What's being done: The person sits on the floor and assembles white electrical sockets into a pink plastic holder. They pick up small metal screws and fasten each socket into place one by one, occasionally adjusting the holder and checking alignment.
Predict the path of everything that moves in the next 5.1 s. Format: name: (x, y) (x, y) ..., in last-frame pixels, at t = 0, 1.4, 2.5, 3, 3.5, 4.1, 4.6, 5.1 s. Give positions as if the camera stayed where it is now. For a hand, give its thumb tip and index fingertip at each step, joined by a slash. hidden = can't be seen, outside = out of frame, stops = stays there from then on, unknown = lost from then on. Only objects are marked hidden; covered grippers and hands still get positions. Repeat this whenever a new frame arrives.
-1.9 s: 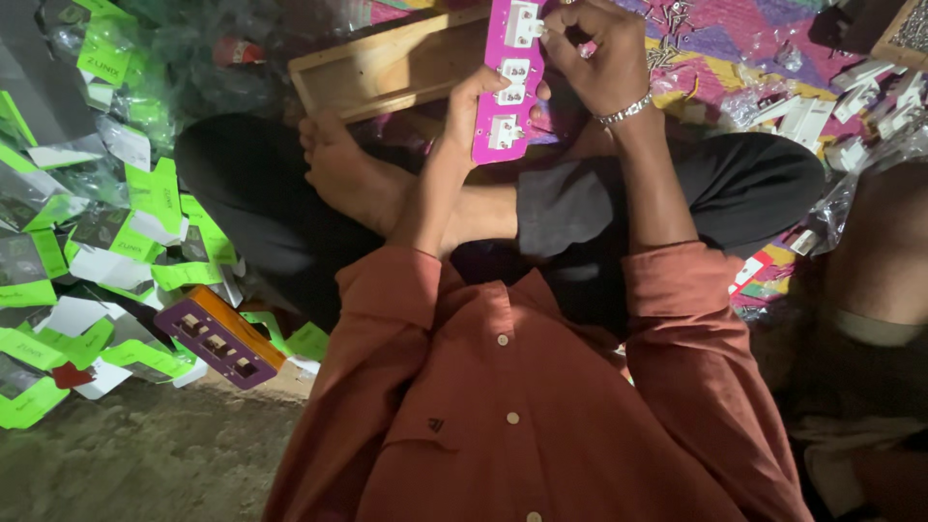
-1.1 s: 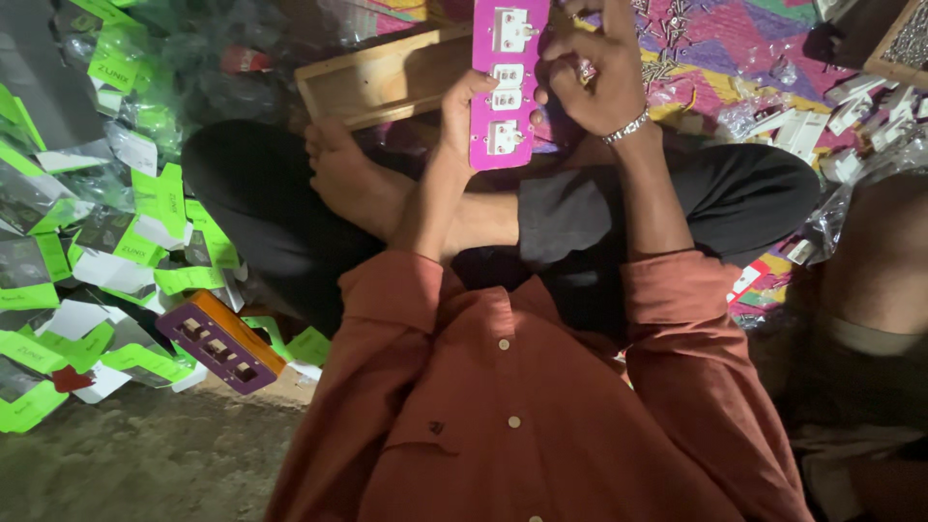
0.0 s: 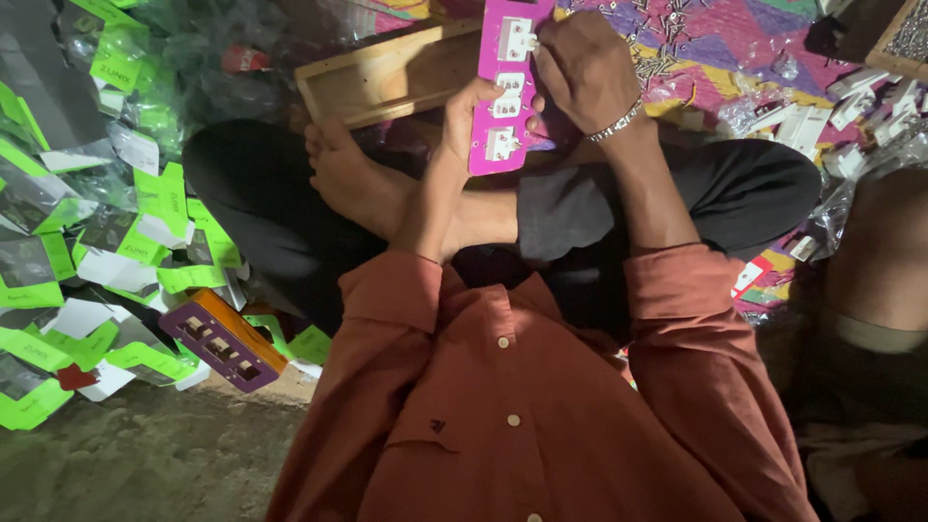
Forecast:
pink plastic holder plate with white sockets: (513, 42) (492, 31) (497, 40) (499, 41) (495, 38) (488, 27) (482, 22) (485, 15)
left hand: (494, 88)/(529, 76) (488, 74)/(511, 75) (480, 81)/(511, 81) (484, 82)/(513, 82) (477, 83)/(509, 79) (470, 71)/(503, 67) (465, 60)/(499, 60) (469, 42)/(503, 45)
right hand: (542, 54)/(548, 42) (552, 62)/(555, 44) (523, 41)/(530, 43) (529, 40)/(532, 35) (519, 42)/(522, 43) (513, 37)/(517, 27) (509, 29)/(516, 15) (512, 11)/(519, 14)

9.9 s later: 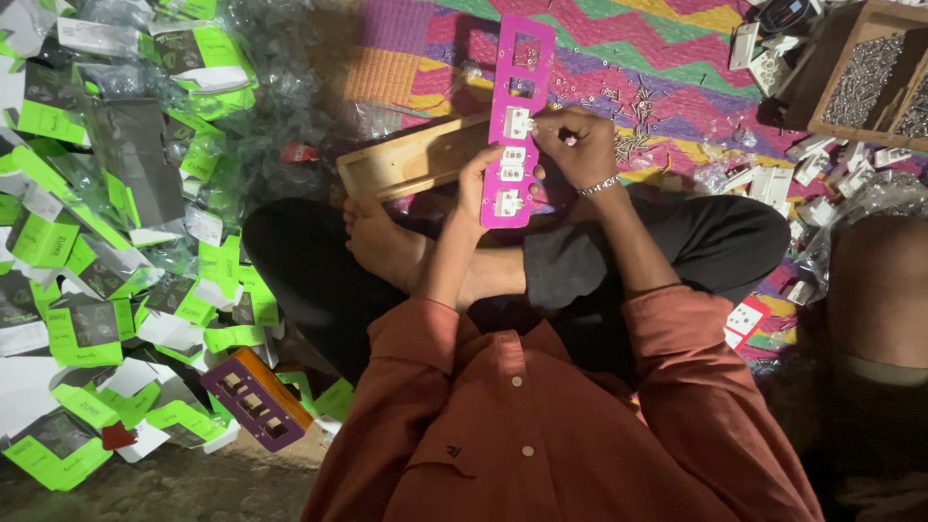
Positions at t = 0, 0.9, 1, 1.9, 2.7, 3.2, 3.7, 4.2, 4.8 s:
left hand: (496, 146)/(531, 140) (501, 146)/(532, 149) (500, 146)/(531, 148) (494, 147)/(525, 144) (502, 155)/(525, 158) (503, 154)/(527, 156) (504, 153)/(528, 156) (506, 153)/(529, 156) (494, 147)/(531, 142)
right hand: (538, 132)/(538, 121) (541, 131)/(540, 120) (540, 132)/(541, 122) (542, 147)/(539, 122) (538, 135)/(542, 127) (532, 133)/(542, 127) (539, 132)/(549, 130) (546, 134)/(554, 130) (537, 127)/(530, 128)

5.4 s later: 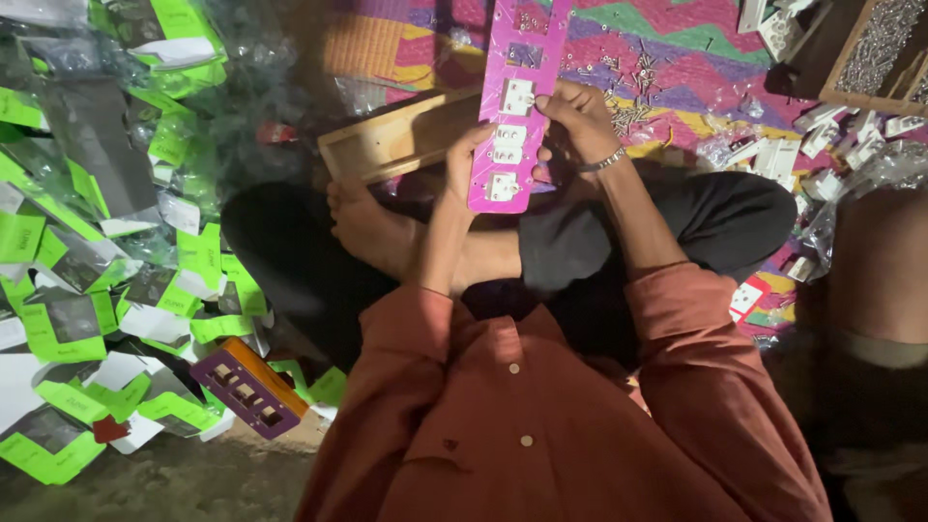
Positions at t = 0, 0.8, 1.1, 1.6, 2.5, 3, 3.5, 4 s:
pink plastic holder plate with white sockets: (518, 97) (520, 95) (522, 95) (519, 97) (493, 100) (511, 101) (519, 100) (520, 101)
left hand: (486, 124)/(533, 120) (491, 125)/(541, 123) (495, 125)/(539, 120) (487, 124)/(541, 118) (461, 129)/(518, 119) (480, 131)/(531, 129) (494, 133)/(534, 135) (494, 131)/(535, 130)
right hand: (540, 100)/(527, 98) (547, 94)/(533, 95) (549, 97)/(537, 100) (572, 91)/(550, 100) (550, 127)/(559, 119) (666, 64)/(673, 47) (624, 67)/(626, 51) (609, 66)/(611, 53)

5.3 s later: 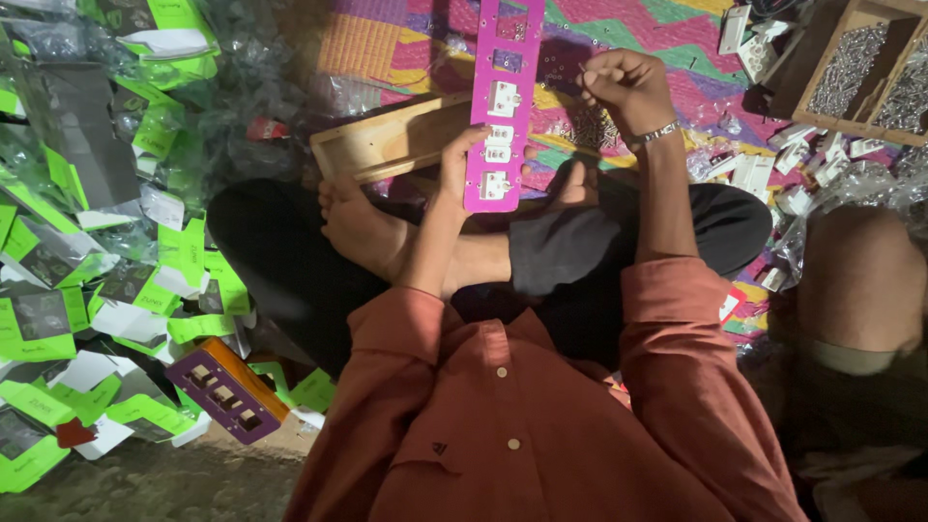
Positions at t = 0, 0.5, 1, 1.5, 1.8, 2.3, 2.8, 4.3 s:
pink plastic holder plate with white sockets: (503, 100) (509, 103) (507, 102) (494, 95) (502, 103) (499, 100) (473, 92) (464, 91)
left hand: (482, 130)/(516, 131) (485, 131)/(523, 129) (486, 131)/(524, 130) (472, 129)/(510, 118) (471, 139)/(533, 130) (474, 138)/(528, 126) (458, 134)/(498, 111) (457, 135)/(491, 107)
right hand: (589, 76)/(588, 66) (539, 105)/(538, 102) (533, 106)/(532, 103) (551, 78)/(550, 85) (526, 105)/(523, 117) (553, 86)/(531, 117) (572, 59)/(568, 87) (521, 136)/(515, 106)

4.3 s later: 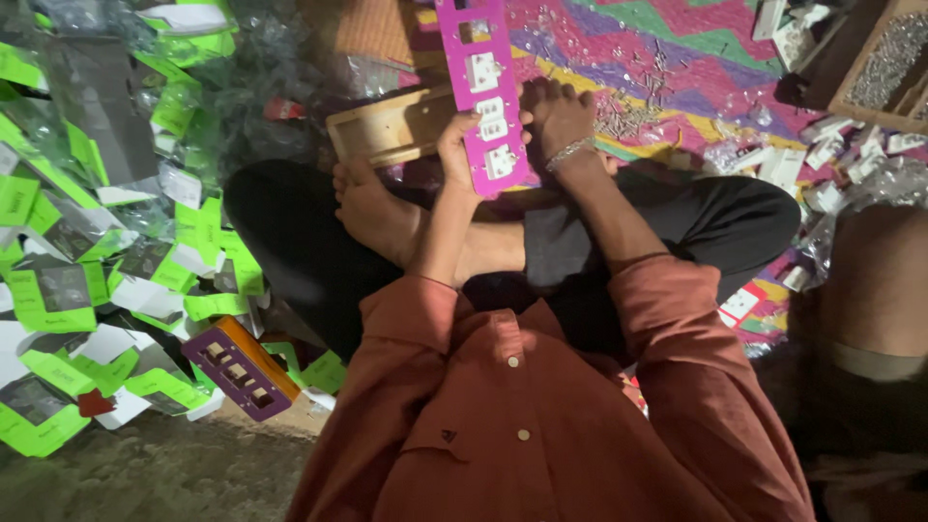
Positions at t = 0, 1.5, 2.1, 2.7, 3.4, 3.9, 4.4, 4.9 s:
pink plastic holder plate with white sockets: (481, 73) (512, 82) (508, 78) (510, 79) (518, 83) (516, 88) (523, 90) (525, 95)
left hand: (472, 118)/(509, 90) (494, 117)/(531, 114) (491, 115)/(526, 107) (493, 114)/(525, 109) (508, 126)/(530, 120) (504, 128)/(529, 121) (514, 132)/(528, 127) (513, 130)/(526, 134)
right hand: (538, 121)/(534, 89) (534, 85)/(542, 75) (541, 98)/(548, 86) (544, 111)/(547, 93) (541, 90)/(547, 80) (538, 96)/(544, 80) (544, 75)/(543, 109) (546, 87)/(539, 102)

